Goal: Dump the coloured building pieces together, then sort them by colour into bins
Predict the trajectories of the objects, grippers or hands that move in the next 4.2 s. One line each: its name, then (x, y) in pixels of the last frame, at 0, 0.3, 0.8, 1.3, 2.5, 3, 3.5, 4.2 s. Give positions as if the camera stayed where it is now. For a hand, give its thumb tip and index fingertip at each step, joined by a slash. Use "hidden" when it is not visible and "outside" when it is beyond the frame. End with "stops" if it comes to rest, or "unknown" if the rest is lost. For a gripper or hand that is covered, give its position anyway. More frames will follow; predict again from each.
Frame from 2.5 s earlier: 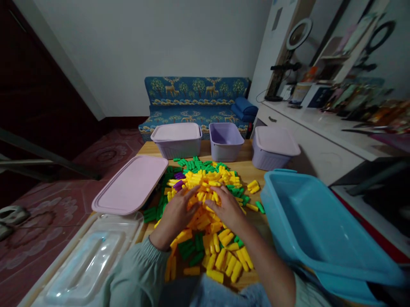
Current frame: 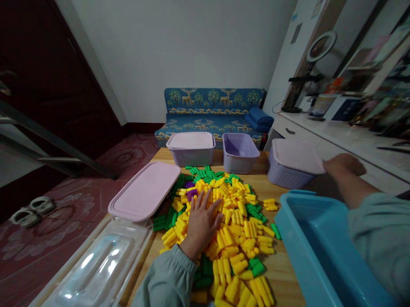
pale pink bin lid: (297, 156) (298, 153) (299, 147) (300, 141) outside outside (75, 288) (75, 288)
bunch of red-orange building pieces: hidden hidden hidden (289, 164) (289, 164) (289, 164) (289, 164) (284, 156)

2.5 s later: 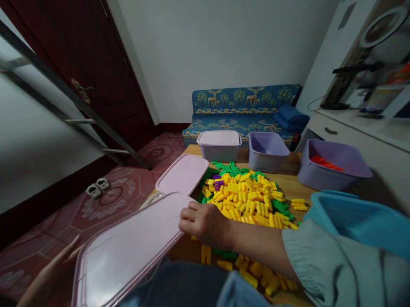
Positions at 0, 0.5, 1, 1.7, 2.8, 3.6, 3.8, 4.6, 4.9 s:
pale pink bin lid: (131, 249) (123, 256) (157, 219) stops
lilac ribbed bin: (331, 167) (331, 167) (331, 167) (334, 163) (192, 183) (223, 183) (232, 178) (257, 175) (255, 173)
bunch of red-orange building pieces: (325, 163) (325, 163) (325, 163) (320, 156) hidden (278, 217) (263, 213) (237, 206) (237, 206)
right hand: (183, 228)/(187, 232) (172, 235)/(172, 234) (264, 171)/(261, 169) (320, 170)/(318, 166) (209, 215)/(208, 213) (256, 197)/(251, 189) (267, 194)/(259, 190) (287, 190)/(280, 182) (295, 180)/(286, 174)

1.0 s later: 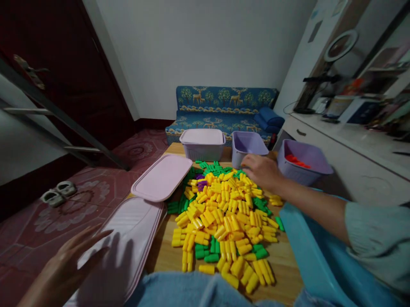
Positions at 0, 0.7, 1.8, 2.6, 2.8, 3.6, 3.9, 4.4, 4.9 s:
lilac ribbed bin: (302, 163) (304, 161) (162, 192) (205, 185) (215, 178) (240, 174) (239, 173) (248, 168) (279, 129)
bunch of red-orange building pieces: (297, 161) (293, 155) hidden (257, 216) (243, 212) (219, 206) stops
right hand: (245, 170)/(242, 168) (293, 168)/(291, 164) (185, 224)/(184, 222) (237, 198)/(233, 190) (247, 193)/(240, 189) (265, 188)/(260, 181) (273, 180)/(265, 174) (270, 151)/(267, 146) (319, 106)/(318, 103)

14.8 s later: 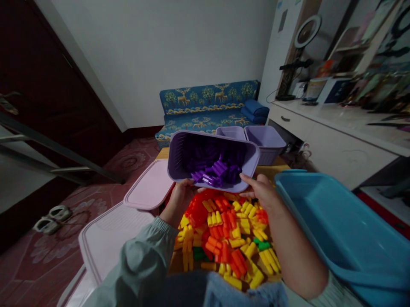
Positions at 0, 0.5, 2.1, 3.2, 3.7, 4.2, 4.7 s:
long lilac ribbed bin: (213, 161) (223, 159) hidden (212, 169) (220, 160) (233, 145) (206, 142)
bunch of purple building pieces: (215, 169) (221, 173) hidden (223, 215) (216, 199) stops
right hand: (238, 174)/(240, 175) (246, 180)/(246, 181) unknown

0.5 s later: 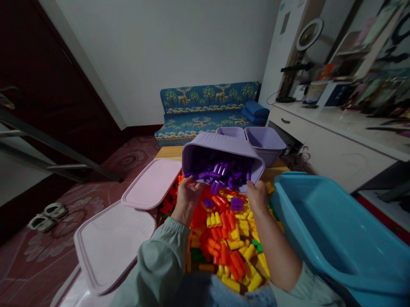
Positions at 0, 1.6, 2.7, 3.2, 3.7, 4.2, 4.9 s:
long lilac ribbed bin: (223, 159) hidden (212, 169) (220, 160) (234, 146) (206, 142) (179, 141)
bunch of purple building pieces: (221, 174) hidden (222, 216) (216, 200) stops

